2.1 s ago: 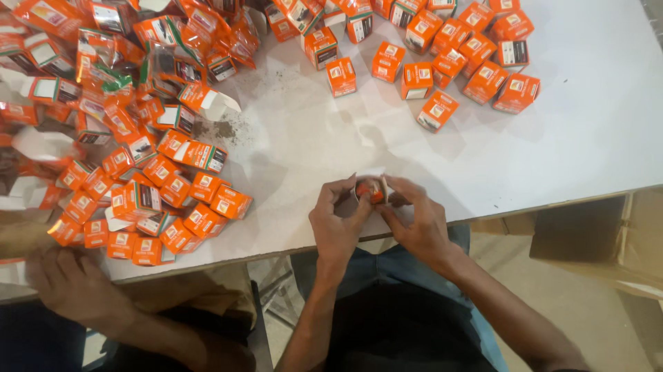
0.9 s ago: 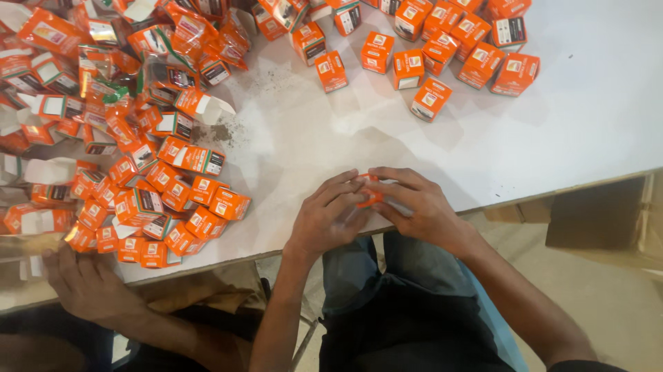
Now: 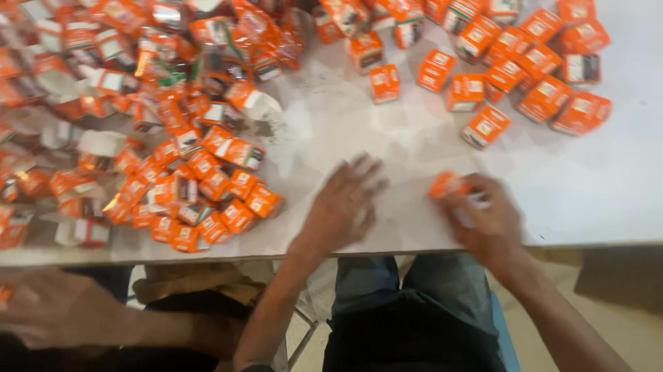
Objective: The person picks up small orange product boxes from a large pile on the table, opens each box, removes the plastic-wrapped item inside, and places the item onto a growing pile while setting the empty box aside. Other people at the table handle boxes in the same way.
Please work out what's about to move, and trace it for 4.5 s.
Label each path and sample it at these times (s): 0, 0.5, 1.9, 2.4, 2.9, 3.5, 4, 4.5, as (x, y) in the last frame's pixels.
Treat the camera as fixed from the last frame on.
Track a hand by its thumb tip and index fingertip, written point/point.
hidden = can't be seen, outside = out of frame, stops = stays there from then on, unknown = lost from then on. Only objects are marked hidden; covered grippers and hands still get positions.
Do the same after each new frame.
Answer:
small orange box: (450, 188) (487, 137) stops
small orange box: (250, 99) (250, 96) (381, 209) (378, 199) (373, 197) (372, 193) (374, 194) (374, 203)
item in orange and green plastic wrap: hidden hidden (390, 208) (379, 201) (374, 205) (373, 196) hidden hidden
left hand: (370, 199)/(386, 177) (252, 84)/(265, 49) (381, 227)/(372, 200) (390, 220)/(373, 195) (388, 214)/(372, 182) (382, 208)/(357, 185) (374, 211)/(372, 202) (376, 227)/(374, 205)
right hand: (444, 202)/(444, 190) (307, 108)/(285, 65) (398, 234)/(385, 189) (391, 217)/(383, 188) (381, 205)/(377, 196) (382, 224)/(381, 176) (385, 214)/(380, 199) (384, 215)/(376, 193)

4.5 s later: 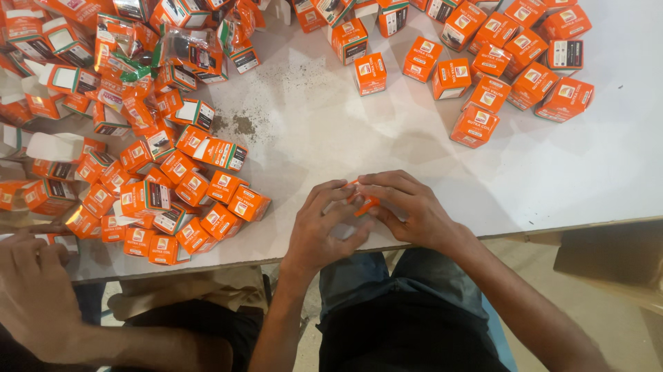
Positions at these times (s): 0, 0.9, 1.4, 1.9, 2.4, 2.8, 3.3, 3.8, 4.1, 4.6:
small orange box: (362, 198) (361, 200) (363, 204) (440, 115) (485, 82) stops
small orange box: hidden hidden hidden hidden hidden (343, 128) (341, 191) (350, 184) (367, 191) (376, 204)
item in orange and green plastic wrap: hidden hidden hidden hidden hidden hidden hidden (425, 38) (413, 186) (381, 208)
left hand: (365, 222)/(362, 200) (364, 216)/(358, 209) (369, 226)/(360, 225) (389, 205)/(387, 171) (387, 203)/(386, 181) (358, 184)/(316, 155) (362, 202)/(332, 166) (368, 195)/(336, 165) (385, 206)/(360, 174) (384, 221)/(366, 186)
right hand: (372, 210)/(363, 188) (374, 214)/(368, 204) (383, 222)/(369, 213) (436, 130)/(429, 106) (365, 17)/outside (368, 122)/(366, 108) outside (442, 27)/(433, 11) (426, 182)/(437, 166) (394, 224)/(382, 190)

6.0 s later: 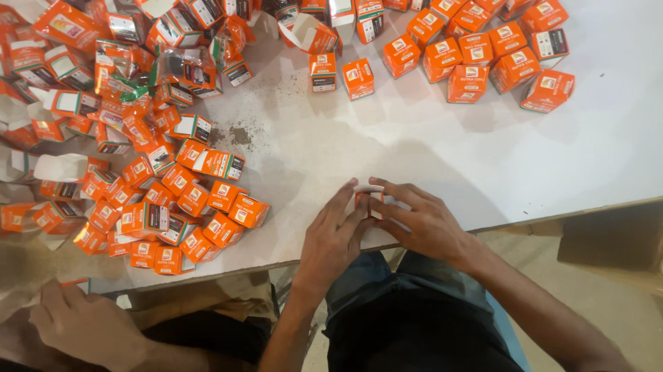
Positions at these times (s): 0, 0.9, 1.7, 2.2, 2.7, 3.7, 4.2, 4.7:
small orange box: (371, 202) (369, 204) (410, 78) stops
small orange box: (310, 34) (310, 34) (310, 34) (310, 34) (300, 17) (380, 190) (383, 192) (385, 192)
item in orange and green plastic wrap: (231, 40) (231, 40) (232, 35) (367, 181) (386, 200) (406, 192) (391, 199) (385, 195)
left hand: (371, 221)/(366, 199) (372, 221)/(368, 213) (259, 55)/(211, 13) (333, 146)/(335, 142) outside (387, 213)/(375, 173) (385, 215)/(374, 173) (394, 216)/(383, 178)
right hand: (377, 225)/(364, 200) (383, 218)/(375, 207) (368, 164)/(358, 131) (362, 194)/(328, 131) (339, 189)/(368, 187) (398, 204)/(410, 182) (409, 213)/(394, 185) (404, 202)/(394, 184)

